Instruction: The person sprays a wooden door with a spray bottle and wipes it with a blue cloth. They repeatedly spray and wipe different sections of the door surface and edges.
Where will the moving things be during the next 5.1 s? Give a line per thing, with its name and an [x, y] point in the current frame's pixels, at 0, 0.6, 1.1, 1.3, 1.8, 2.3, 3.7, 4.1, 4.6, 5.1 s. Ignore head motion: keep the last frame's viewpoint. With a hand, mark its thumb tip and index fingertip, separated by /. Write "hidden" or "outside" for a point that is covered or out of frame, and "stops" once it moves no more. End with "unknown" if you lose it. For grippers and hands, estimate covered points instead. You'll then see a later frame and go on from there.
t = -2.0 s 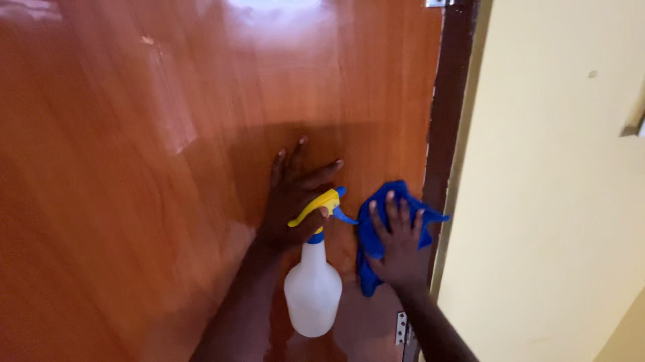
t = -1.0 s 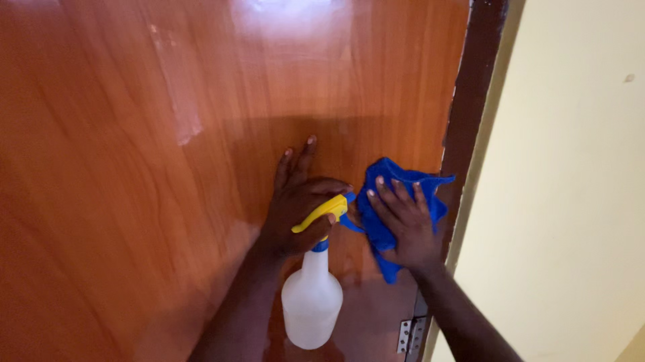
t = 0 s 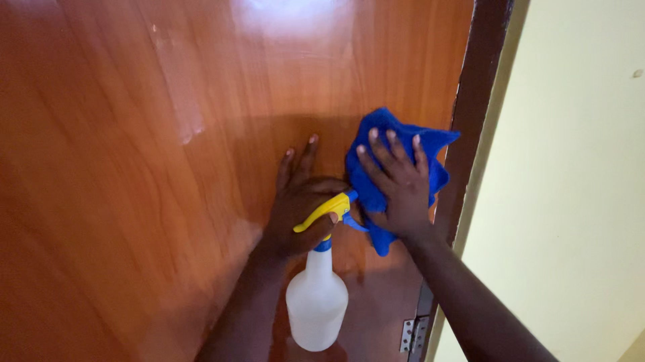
white spray bottle with yellow and blue trigger: [317, 284] [320, 286] [322, 285] [323, 286] [322, 286] [324, 279] [375, 229] [411, 203] [399, 181] [342, 169]
blue cloth: [397, 174] [417, 210] [434, 165] [427, 137] [409, 156] [441, 169] [409, 114] [413, 119] [410, 130] [406, 123]
left hand: [336, 218]/[347, 197] [337, 223]/[344, 205] [336, 221]/[345, 203] [335, 218]/[343, 199] [334, 222]/[344, 201] [336, 219]/[344, 205] [362, 127]/[387, 124] [413, 56]/[423, 68] [428, 10]/[422, 47] outside/[365, 24]
right hand: [354, 198]/[359, 148] [389, 231]/[387, 190] [399, 170]/[420, 120] [382, 150]/[400, 90] [374, 176]/[372, 121] [400, 182]/[420, 125] [351, 145]/[373, 75] [365, 138]/[372, 108] [362, 136]/[365, 107] [343, 148]/[364, 88]

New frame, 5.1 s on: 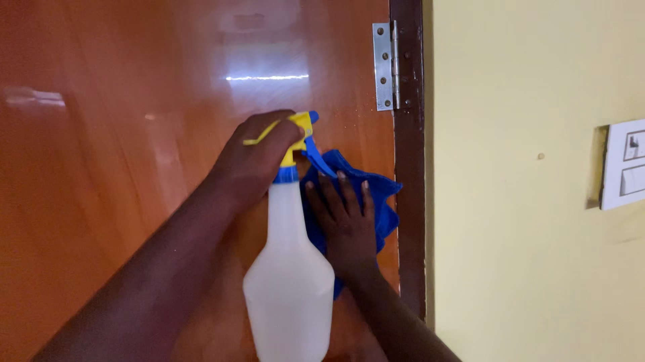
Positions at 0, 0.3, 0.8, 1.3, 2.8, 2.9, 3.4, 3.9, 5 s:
white spray bottle with yellow and blue trigger: [288, 261] [259, 258] [256, 260] [256, 268] stops
blue cloth: [350, 211] [340, 220] [346, 212] [359, 169] [385, 196] [389, 200] [392, 236] [392, 243] [396, 187]
left hand: [292, 129]/[300, 142] [263, 149]/[282, 121] [253, 161]/[273, 148] [260, 167]/[272, 163] [259, 168]/[274, 165] [260, 168]/[276, 162] [261, 168]/[276, 164] [262, 171]/[278, 160] [263, 166]/[277, 167]
right hand: [297, 236]/[310, 185] [300, 238]/[308, 186] [308, 227]/[314, 172] [323, 188]/[327, 125] [355, 207]/[370, 153] [359, 210]/[380, 157] [364, 243]/[391, 195] [363, 248]/[390, 199] [367, 199]/[389, 144]

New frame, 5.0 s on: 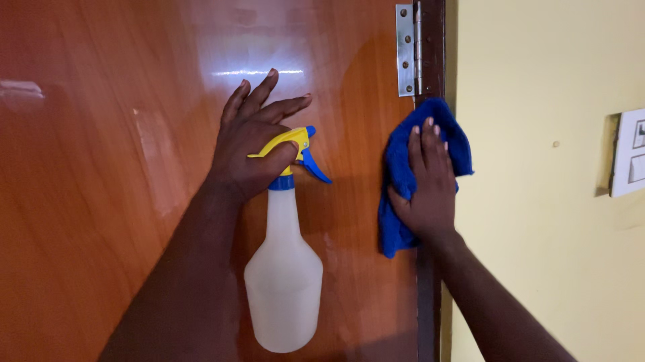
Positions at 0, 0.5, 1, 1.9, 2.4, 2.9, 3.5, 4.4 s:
white spray bottle with yellow and blue trigger: [283, 255] [281, 255] [281, 254] [285, 252] [287, 250] [286, 248] [284, 248] [295, 227]
blue cloth: [423, 172] [420, 217] [420, 238] [416, 112] [414, 75] [422, 109] [429, 82] [410, 74]
left hand: [291, 149]/[303, 151] [289, 151]/[304, 143] [286, 153]/[298, 144] [289, 155]/[300, 149] [289, 155]/[303, 142] [290, 153]/[302, 141] [289, 154]/[302, 142] [283, 137]/[304, 119]
right hand: [391, 185]/[417, 128] [389, 226]/[418, 172] [396, 243]/[421, 195] [404, 79]/[436, 39] [403, 44]/outside [401, 111]/[422, 48] [408, 66]/[436, 15] [375, 80]/[365, 31]

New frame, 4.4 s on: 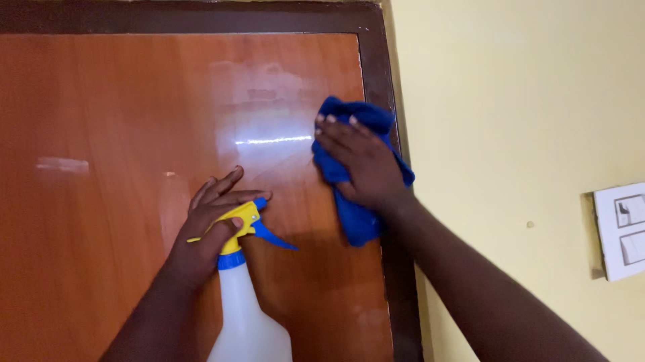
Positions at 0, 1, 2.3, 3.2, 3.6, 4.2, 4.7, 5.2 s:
white spray bottle with yellow and blue trigger: [243, 312] [320, 204] [264, 243] [270, 243] stops
blue cloth: [359, 166] [370, 177] [366, 166] [360, 107] [360, 96] [359, 69] [324, 78] [358, 78]
left hand: [238, 224]/[262, 205] [325, 36]/[337, 64] [272, 127]/[271, 126] [280, 129]/[280, 138] [279, 128]/[282, 136] [283, 132]/[280, 145] [283, 132]/[281, 143] [279, 129]/[279, 136]
right hand: [329, 171]/[316, 133] [326, 184]/[321, 148] [345, 159]/[346, 118] [329, 87]/[355, 51] [327, 76]/[360, 33] [329, 58]/[343, 12] [297, 83]/[287, 33] [334, 57]/[359, 20]

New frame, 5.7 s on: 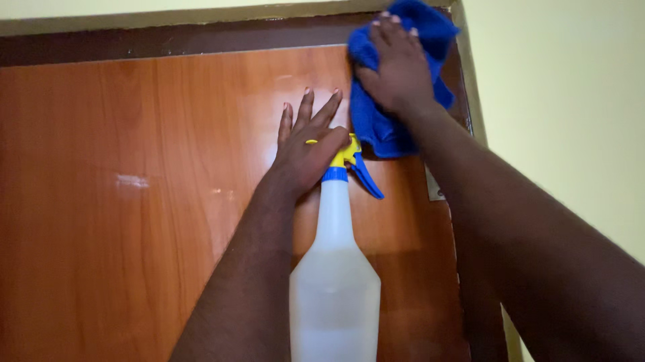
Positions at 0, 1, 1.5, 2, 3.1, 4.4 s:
white spray bottle with yellow and blue trigger: [335, 264] [332, 266] [338, 267] [335, 263] [329, 261] [330, 277]
blue cloth: [398, 76] [424, 84] [373, 74] [399, 76] [399, 84] [413, 217]
left hand: [346, 145]/[342, 153] [347, 147]/[343, 155] [351, 143]/[354, 140] [345, 143]/[341, 152] [330, 141]/[329, 140] [316, 132]/[324, 135]
right hand: [360, 70]/[375, 22] [396, 61]/[430, 25] [337, 73]/[336, 27] [357, 66]/[383, 20] [360, 78]/[379, 31] [372, 218]/[378, 163]

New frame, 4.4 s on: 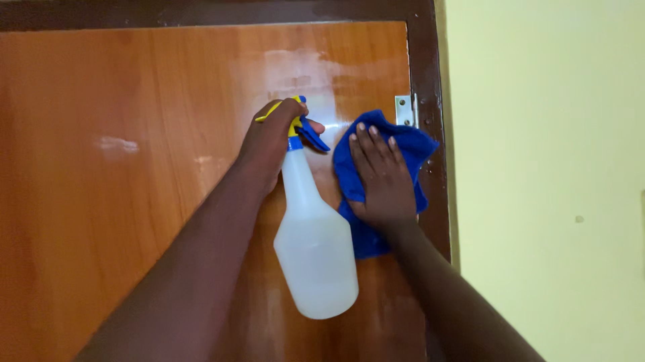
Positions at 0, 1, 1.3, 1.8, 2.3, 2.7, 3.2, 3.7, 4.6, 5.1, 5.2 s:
white spray bottle with yellow and blue trigger: [310, 227] [301, 343] [311, 351] [290, 354] [292, 352] [294, 355] [297, 357] outside outside outside outside
blue cloth: [381, 181] [384, 270] [387, 269] [394, 200] [361, 242] [409, 243] [371, 227] [391, 297] [383, 316] [407, 318] [408, 318]
left hand: [299, 107]/[307, 109] [343, 225]/[343, 227] [320, 238]/[322, 232] [308, 242]/[316, 239] [293, 235]/[301, 207] [299, 235]/[312, 227] [301, 240]/[312, 227] [300, 241]/[310, 232] [298, 243]/[308, 242] [310, 251]/[316, 246] [314, 269]/[318, 256]
right hand: [347, 181]/[354, 134] [351, 276]/[359, 223] [355, 278]/[361, 221] [356, 204]/[368, 150] [335, 256]/[327, 200] [377, 250]/[381, 196] [343, 244]/[337, 185] [365, 312]/[355, 258] [356, 330]/[347, 276] [376, 321]/[381, 271] [376, 320]/[382, 270]

